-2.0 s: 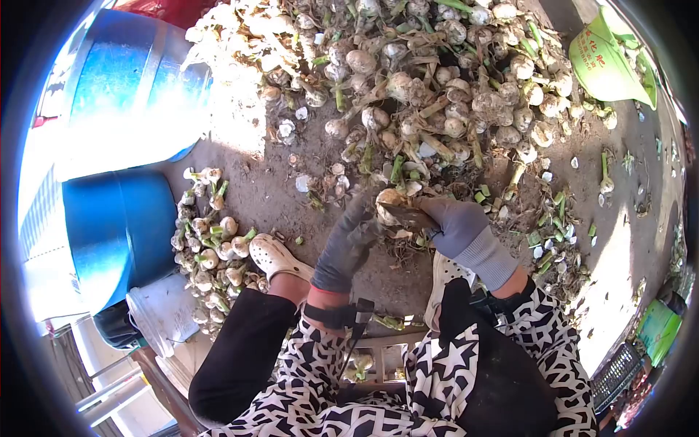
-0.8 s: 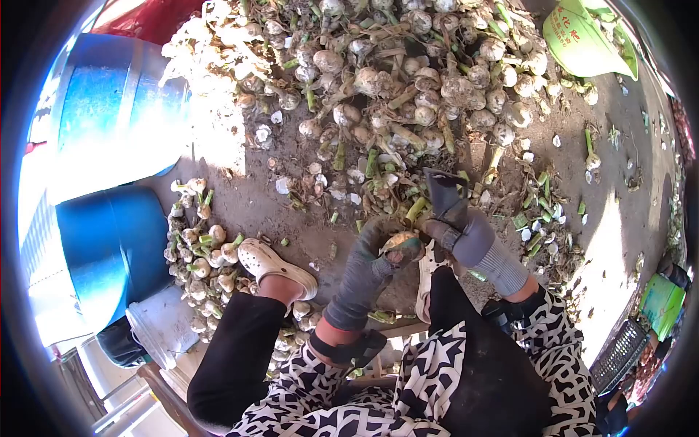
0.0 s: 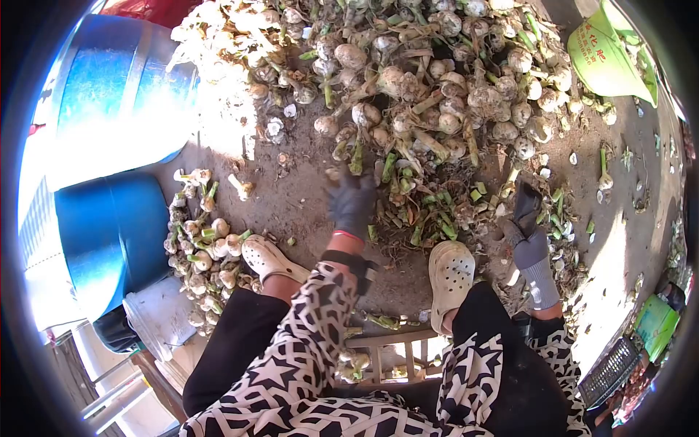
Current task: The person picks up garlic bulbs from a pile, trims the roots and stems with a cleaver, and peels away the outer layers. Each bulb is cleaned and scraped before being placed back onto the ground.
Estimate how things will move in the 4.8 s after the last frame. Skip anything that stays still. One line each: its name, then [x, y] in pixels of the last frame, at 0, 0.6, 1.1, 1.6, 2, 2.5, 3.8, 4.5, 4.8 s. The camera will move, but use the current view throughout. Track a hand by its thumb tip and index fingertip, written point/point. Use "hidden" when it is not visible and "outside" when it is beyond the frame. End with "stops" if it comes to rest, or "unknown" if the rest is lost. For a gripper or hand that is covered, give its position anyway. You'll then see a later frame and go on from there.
cleaver: [525, 205] [552, 186] [430, 189] [434, 260] [450, 259] [500, 226] hidden [455, 230] [444, 269]
garlic bulb: [366, 114] [364, 115] [389, 188] [424, 229] [446, 246] [454, 257] hidden hidden hidden
garlic bulb: hidden hidden hidden hidden hidden hidden [394, 243] [427, 238] [434, 243]
left hand: [368, 176]/[340, 166] [369, 144]/[345, 132] [384, 235]/[387, 215] [452, 274]/[427, 204] [466, 290]/[449, 234] [472, 293]/[454, 230] [416, 251]/[405, 217] [450, 271]/[426, 218] [462, 289]/[437, 228]
right hand: [505, 224]/[501, 227] [532, 205]/[524, 204] [454, 213]/[455, 197] [469, 253]/[463, 231] [466, 243]/[471, 222] [482, 253]/[479, 253] [457, 217]/[460, 212] [468, 250]/[463, 224] [468, 272]/[466, 244]

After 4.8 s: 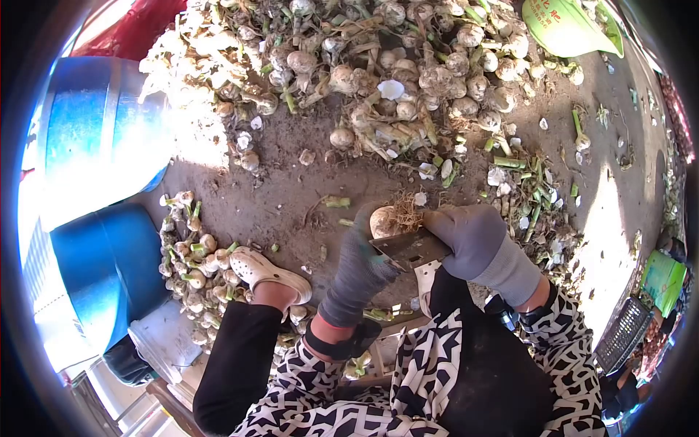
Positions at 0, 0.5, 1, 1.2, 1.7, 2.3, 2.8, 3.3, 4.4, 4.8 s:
cleaver: [408, 248] [460, 193] [426, 217] [399, 237] hidden hidden hidden [390, 229] [429, 208] [442, 200]
garlic bulb: [390, 223] [258, 254] hidden hidden hidden hidden hidden hidden hidden hidden
garlic bulb: hidden [373, 230] [377, 225] [383, 223] [427, 260] [369, 275] hidden hidden hidden hidden
garlic bulb: hidden hidden hidden hidden hidden hidden [402, 133] [369, 202] [431, 279] [394, 255]
left hand: [422, 263]/[395, 209] [290, 275]/[260, 246] [379, 241]/[370, 212] [396, 247]/[379, 211] [424, 273]/[416, 240] [360, 275]/[363, 250] [315, 210]/[319, 196] [393, 239]/[364, 180] [438, 305]/[424, 235] [401, 261]/[390, 229]
right hand: [434, 248]/[426, 220] [462, 207]/[461, 196] [435, 225]/[433, 217] [424, 242]/[421, 228] [440, 221]/[441, 208] [437, 234]/[436, 228] [395, 165]/[394, 153] [422, 228]/[413, 203] [444, 213]/[444, 202] [431, 234]/[426, 229]

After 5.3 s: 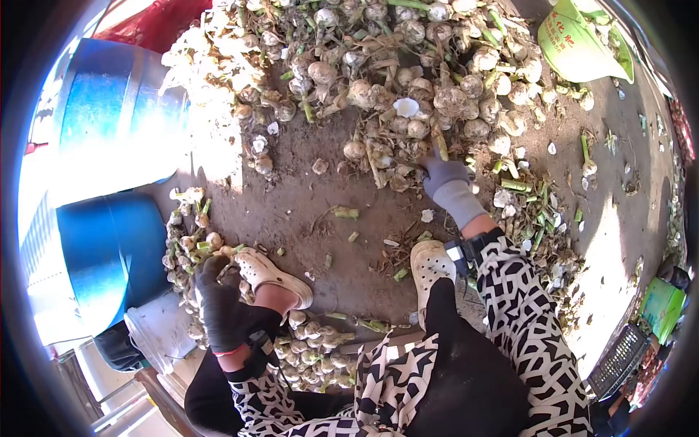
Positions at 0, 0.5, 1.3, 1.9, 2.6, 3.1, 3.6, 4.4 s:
cleaver: [442, 237] [436, 256] [462, 210] hidden hidden [386, 250] [411, 254] hidden
garlic bulb: [421, 152] [392, 223] [434, 263] [412, 288] hidden hidden hidden hidden
garlic bulb: hidden hidden hidden hidden [357, 186] [373, 229] [393, 237] [389, 280]
left hand: [238, 266]/[232, 257] [397, 254]/[400, 208] [427, 311]/[434, 234] [417, 295]/[419, 278] [363, 216]/[366, 198] [383, 268]/[375, 213] [410, 280]/[409, 234] [387, 295]/[396, 271]
right hand: [426, 179]/[422, 171] [431, 259]/[421, 247] [450, 227]/[445, 230] [459, 254]/[458, 252] [370, 226]/[365, 217] [419, 248]/[402, 219] [435, 241]/[431, 222] [433, 238]/[429, 233]

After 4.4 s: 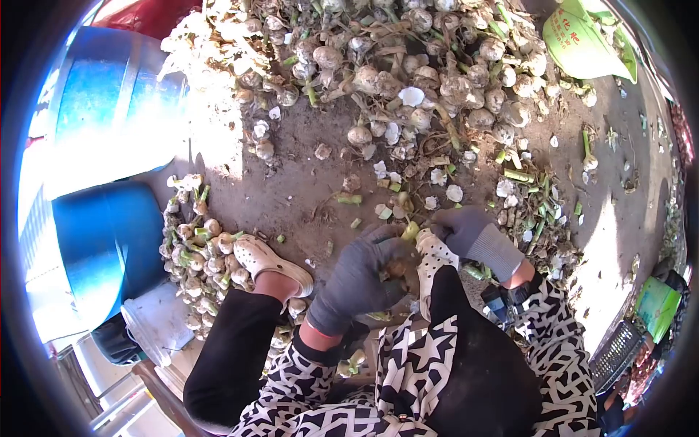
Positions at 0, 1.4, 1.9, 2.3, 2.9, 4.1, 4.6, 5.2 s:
cleaver: hidden hidden [414, 168] [400, 226] [396, 234] [419, 225] [472, 184] [465, 183]
garlic bulb: [359, 135] [360, 193] [378, 206] [371, 205] [372, 226] hidden hidden hidden
garlic bulb: hidden hidden hidden hidden hidden [398, 196] [446, 254] [319, 273]
left hand: [397, 280]/[406, 256] [373, 201]/[361, 174] [397, 230]/[377, 176] [393, 241]/[372, 182] [378, 253]/[385, 216] [430, 240]/[394, 172] [459, 309]/[455, 224] [333, 281]/[326, 259]
right hand: [440, 225]/[435, 219] [405, 188]/[400, 180] [395, 199]/[386, 188] [412, 224]/[409, 205] [403, 234]/[404, 215] [443, 226]/[439, 198] [463, 201]/[463, 201] [444, 214]/[441, 206]

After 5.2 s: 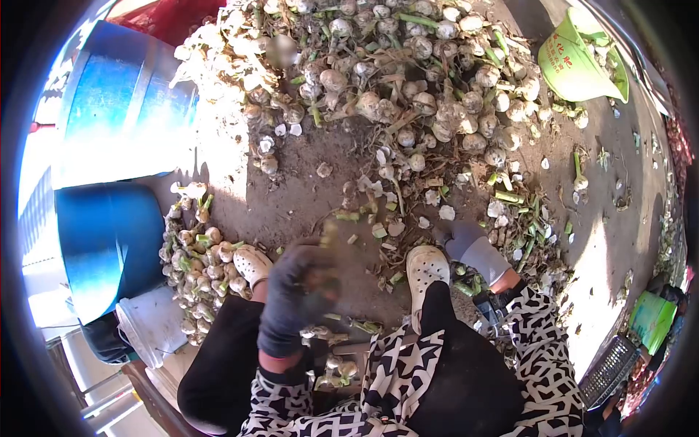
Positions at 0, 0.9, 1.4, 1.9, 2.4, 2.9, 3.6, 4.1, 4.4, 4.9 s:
cleaver: [455, 203] [440, 200] [402, 253] [447, 208] hidden hidden [479, 182] hidden [543, 119] [478, 190]
garlic bulb: [416, 162] [387, 230] [397, 234] [409, 241] [408, 264] hidden hidden hidden hidden hidden
left hand: [331, 286]/[326, 267] [401, 242]/[391, 209] [415, 255]/[403, 221] [423, 257]/[404, 220] [394, 270]/[415, 258] [274, 253]/[262, 237] [438, 216]/[440, 187] [364, 207]/[343, 189] [489, 261]/[488, 233] [436, 219]/[439, 194]
right hand: [436, 232]/[433, 224] [425, 232]/[417, 218] [432, 250]/[423, 226] [427, 237]/[428, 231] [448, 254]/[446, 247] [430, 163]/[428, 157] [455, 199]/[449, 192] [622, 49]/[619, 54] [530, 132]/[536, 138] [467, 202]/[465, 198]

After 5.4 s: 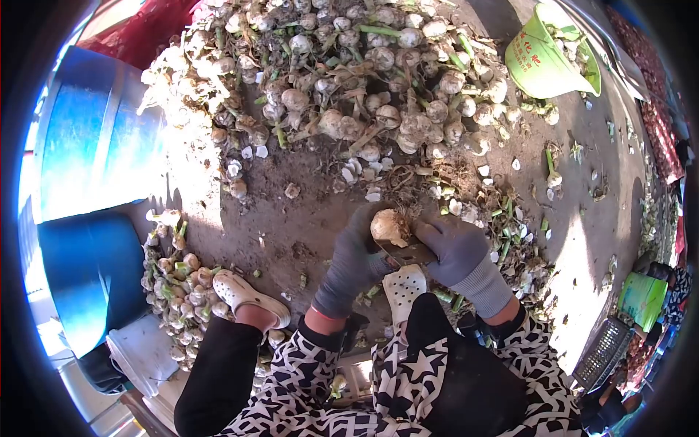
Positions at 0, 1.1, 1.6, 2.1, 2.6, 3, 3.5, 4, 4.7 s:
cleaver: [406, 251] hidden hidden [462, 204] [464, 241] [436, 216] [402, 264] [393, 250] [384, 235]
garlic bulb: [389, 227] [357, 280] hidden hidden hidden hidden hidden hidden hidden
garlic bulb: hidden hidden hidden [396, 213] [394, 247] [415, 234] [391, 240] [423, 301] hidden
left hand: [409, 263]/[389, 205] [366, 282]/[367, 266] [333, 244]/[322, 217] [406, 228]/[404, 196] [415, 250]/[413, 231] [420, 265]/[404, 221] [385, 271]/[393, 223] [427, 323]/[423, 272] [323, 236]/[330, 219]
right hand: [422, 252]/[419, 227] [448, 227]/[449, 226] [448, 164]/[449, 162] [449, 219]/[449, 216] [458, 248]/[460, 245] [419, 238]/[413, 228] [425, 263]/[420, 239] [432, 236]/[434, 229] [387, 243]/[385, 239]

